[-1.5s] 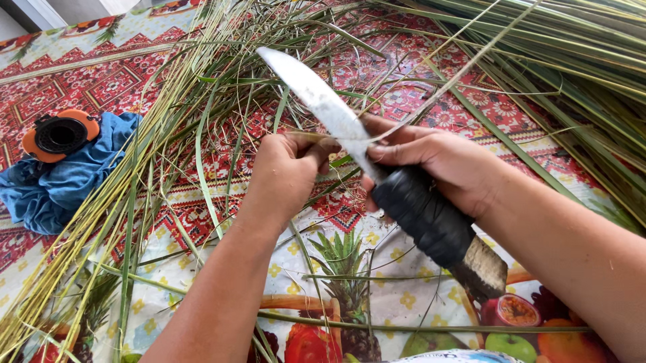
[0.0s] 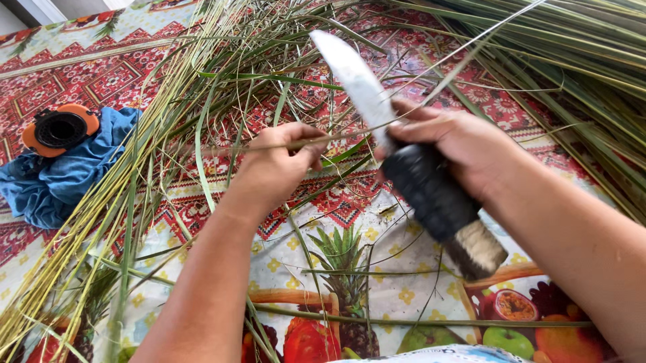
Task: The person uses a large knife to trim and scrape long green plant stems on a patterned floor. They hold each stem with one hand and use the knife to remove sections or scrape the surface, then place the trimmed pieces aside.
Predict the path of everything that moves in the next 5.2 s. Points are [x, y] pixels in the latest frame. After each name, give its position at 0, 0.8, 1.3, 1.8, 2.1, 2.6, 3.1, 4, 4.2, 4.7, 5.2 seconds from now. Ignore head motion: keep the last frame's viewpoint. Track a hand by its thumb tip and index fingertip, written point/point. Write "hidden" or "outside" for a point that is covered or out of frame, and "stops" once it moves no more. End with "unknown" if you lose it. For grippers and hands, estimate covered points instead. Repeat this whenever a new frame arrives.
large knife with black-wrapped handle: [404, 159] [432, 132] [453, 118] [434, 133] [380, 190] [393, 166] [489, 92] [395, 168] [423, 137] [474, 99] [401, 155]
long green palm leaf stem: [389, 123] [390, 111] [405, 118] [398, 118] [375, 108] [376, 98] [427, 75] [391, 84] [406, 80] [422, 75] [388, 91]
left hand: [319, 145]/[325, 139] [301, 145]/[304, 147] [290, 149]/[293, 153] [288, 143]/[288, 143] [331, 140]/[335, 127] [319, 140]/[321, 140] [289, 139]/[288, 135] [315, 133]/[313, 127] [304, 131]/[302, 125] [267, 142]/[264, 140] [323, 136]/[319, 131]
right hand: [397, 128]/[389, 103] [428, 103]/[425, 78] [452, 91]/[451, 70] [429, 104]/[418, 79] [370, 156]/[349, 133] [383, 132]/[368, 105] [498, 64]/[475, 44] [383, 133]/[362, 107] [417, 108]/[401, 84] [485, 81]/[486, 52] [394, 124]/[384, 91]

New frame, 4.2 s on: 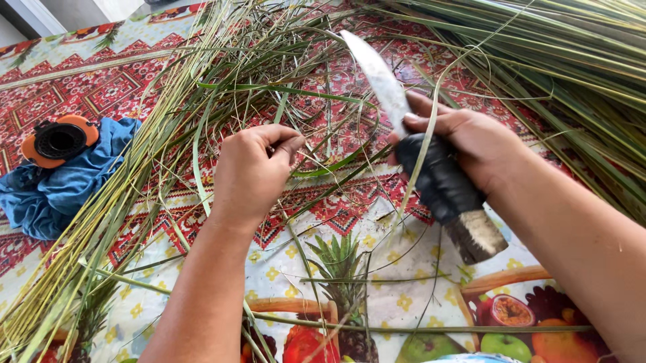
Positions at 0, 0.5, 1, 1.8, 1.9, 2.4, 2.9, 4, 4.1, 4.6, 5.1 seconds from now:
large knife with black-wrapped handle: [416, 146] [465, 109] [395, 163] [390, 168] [415, 140] [480, 107] [380, 196] [450, 114] [450, 114] [480, 100] [451, 116]
long green palm leaf stem: [399, 91] [414, 86] [381, 101] [370, 111] [392, 97] [420, 92] [382, 113] [387, 87] [387, 88] [324, 90] [250, 75]
left hand: [300, 141]/[298, 135] [263, 152]/[260, 150] [318, 146]/[315, 141] [306, 144]/[303, 145] [300, 145]/[296, 147] [278, 146]/[276, 149] [316, 145]/[317, 143] [252, 150]/[250, 152] [249, 151]/[248, 153] [221, 151]/[226, 145] [206, 140]/[215, 138]
right hand: [410, 118]/[394, 95] [475, 92]/[475, 63] [388, 134]/[377, 101] [382, 137]/[375, 115] [412, 118]/[408, 96] [485, 86]/[474, 76] [368, 163]/[336, 142] [448, 90]/[439, 71] [453, 91]/[444, 74] [481, 78]/[474, 65] [449, 92]/[444, 79]

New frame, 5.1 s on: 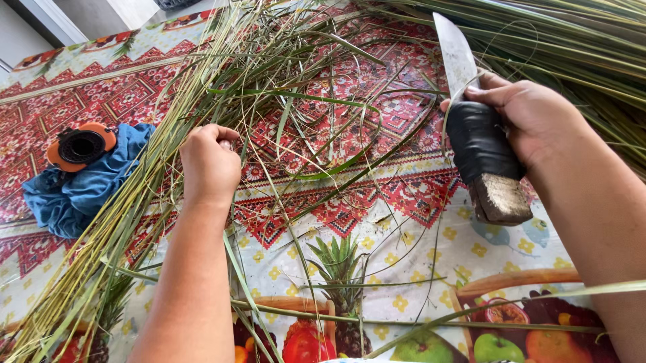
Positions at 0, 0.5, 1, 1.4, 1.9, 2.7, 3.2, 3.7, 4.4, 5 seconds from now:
large knife with black-wrapped handle: [470, 115] [455, 131] [458, 133] [471, 121] [539, 86] [458, 146] [464, 118] [438, 101] [450, 144] [414, 161]
long green palm leaf stem: [268, 76] [213, 74] [211, 74] hidden hidden hidden hidden hidden hidden hidden
long green palm leaf stem: hidden hidden hidden hidden hidden [358, 85] [428, 103] [418, 118] [368, 170] [382, 160]
left hand: [225, 140]/[233, 138] [221, 86]/[218, 76] [224, 77]/[223, 84] [313, 32]/[312, 35] [514, 85]/[529, 62] [334, 58]/[342, 52] [405, 126]/[408, 124] [422, 133]/[442, 135] [327, 80]/[341, 81] [350, 78]/[360, 76]
right hand: [469, 90]/[464, 77] [449, 106]/[439, 86] [451, 109]/[444, 90] [467, 94]/[452, 71] [540, 55]/[508, 21] [450, 122]/[443, 83] [467, 95]/[447, 88] [443, 81]/[421, 89] [441, 122]/[411, 98] [409, 140]/[380, 120]

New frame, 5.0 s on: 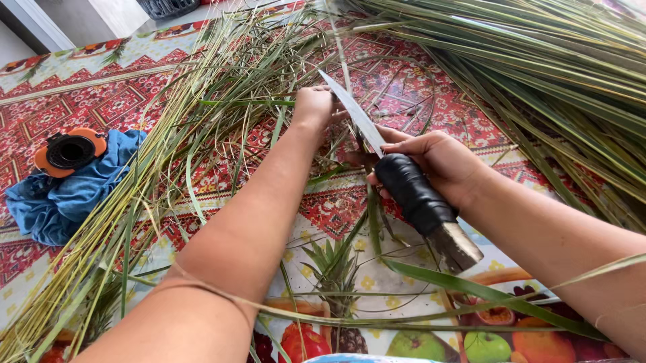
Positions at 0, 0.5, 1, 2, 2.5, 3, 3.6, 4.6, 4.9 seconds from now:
large knife with black-wrapped handle: [394, 167] [385, 141] [384, 160] [394, 210] [385, 218] [385, 214] [401, 182] [428, 137] [427, 137]
long green palm leaf stem: [365, 166] [368, 175] [357, 163] [338, 172] [332, 169] [339, 168] [373, 170] [376, 150] [378, 140]
left hand: [335, 88]/[345, 86] [358, 160]/[366, 161] [332, 170]/[336, 168] [331, 179]/[334, 181] [326, 181]/[331, 178] [336, 180]/[341, 178] [362, 198]/[358, 204] [324, 179]/[326, 194] [317, 179]/[324, 188]
right hand: [388, 147]/[362, 129] [388, 123]/[371, 109] [379, 139]/[351, 112] [378, 183]/[343, 164] [363, 192]/[336, 168] [366, 191]/[339, 174] [390, 154]/[378, 153] [419, 115]/[417, 109] [415, 113]/[409, 113]

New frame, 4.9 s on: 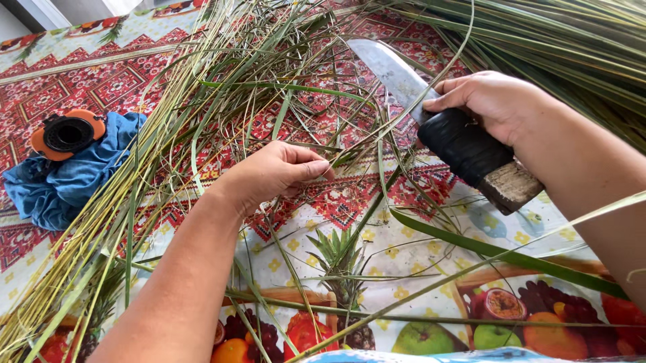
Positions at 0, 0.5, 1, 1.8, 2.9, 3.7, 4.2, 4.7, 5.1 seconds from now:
large knife with black-wrapped handle: [439, 127] [454, 119] [474, 110] [379, 191] [426, 140] [410, 151] [423, 122] [409, 152] [405, 155]
long green palm leaf stem: [389, 129] [386, 140] [383, 139] [358, 141] [381, 132] [359, 114] [357, 123] [357, 124] [359, 140]
left hand: [324, 168]/[331, 177] [318, 183]/[322, 194] [311, 180]/[317, 181] [327, 158]/[332, 162] [335, 162]/[331, 155] [325, 142]/[333, 152] [339, 148]/[346, 150] [345, 146]/[353, 146] [352, 160]/[357, 162]
right hand: [428, 102]/[421, 102] [446, 97]/[448, 86] [471, 87]/[471, 78] [358, 162]/[337, 162] [419, 118]/[406, 121] [404, 124]/[374, 114] [407, 117]/[388, 58] [382, 163]/[374, 92] [388, 171]/[372, 94]

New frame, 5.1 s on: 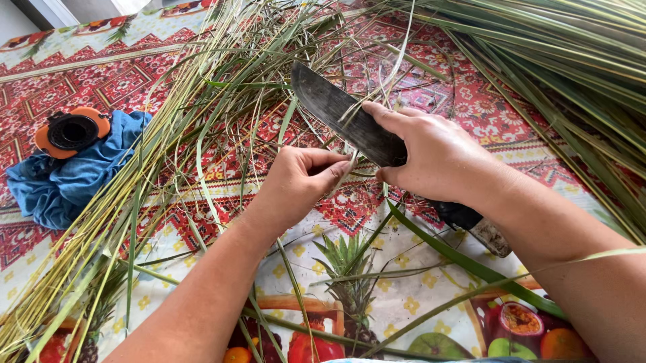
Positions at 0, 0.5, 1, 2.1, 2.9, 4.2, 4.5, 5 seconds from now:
large knife with black-wrapped handle: [402, 161] [398, 171] [394, 179] [410, 165] [410, 177] [418, 163] [412, 166] [406, 164]
long green palm leaf stem: [355, 146] [353, 138] [352, 136] [372, 133] [353, 140] [380, 164] [373, 158] [361, 161]
left hand: [348, 167]/[353, 168] [345, 160]/[353, 164] [342, 154]/[345, 165] [348, 168]/[338, 171] [334, 162]/[328, 165] [354, 165]/[345, 184] [312, 152]/[308, 160] [339, 153]/[355, 166]
right hand: [384, 178]/[368, 100] [374, 184]/[357, 107] [360, 194]/[355, 111] [395, 182]/[377, 123] [380, 197]/[362, 126] [386, 124]/[372, 147] [382, 120]/[363, 141] [383, 112]/[356, 141]

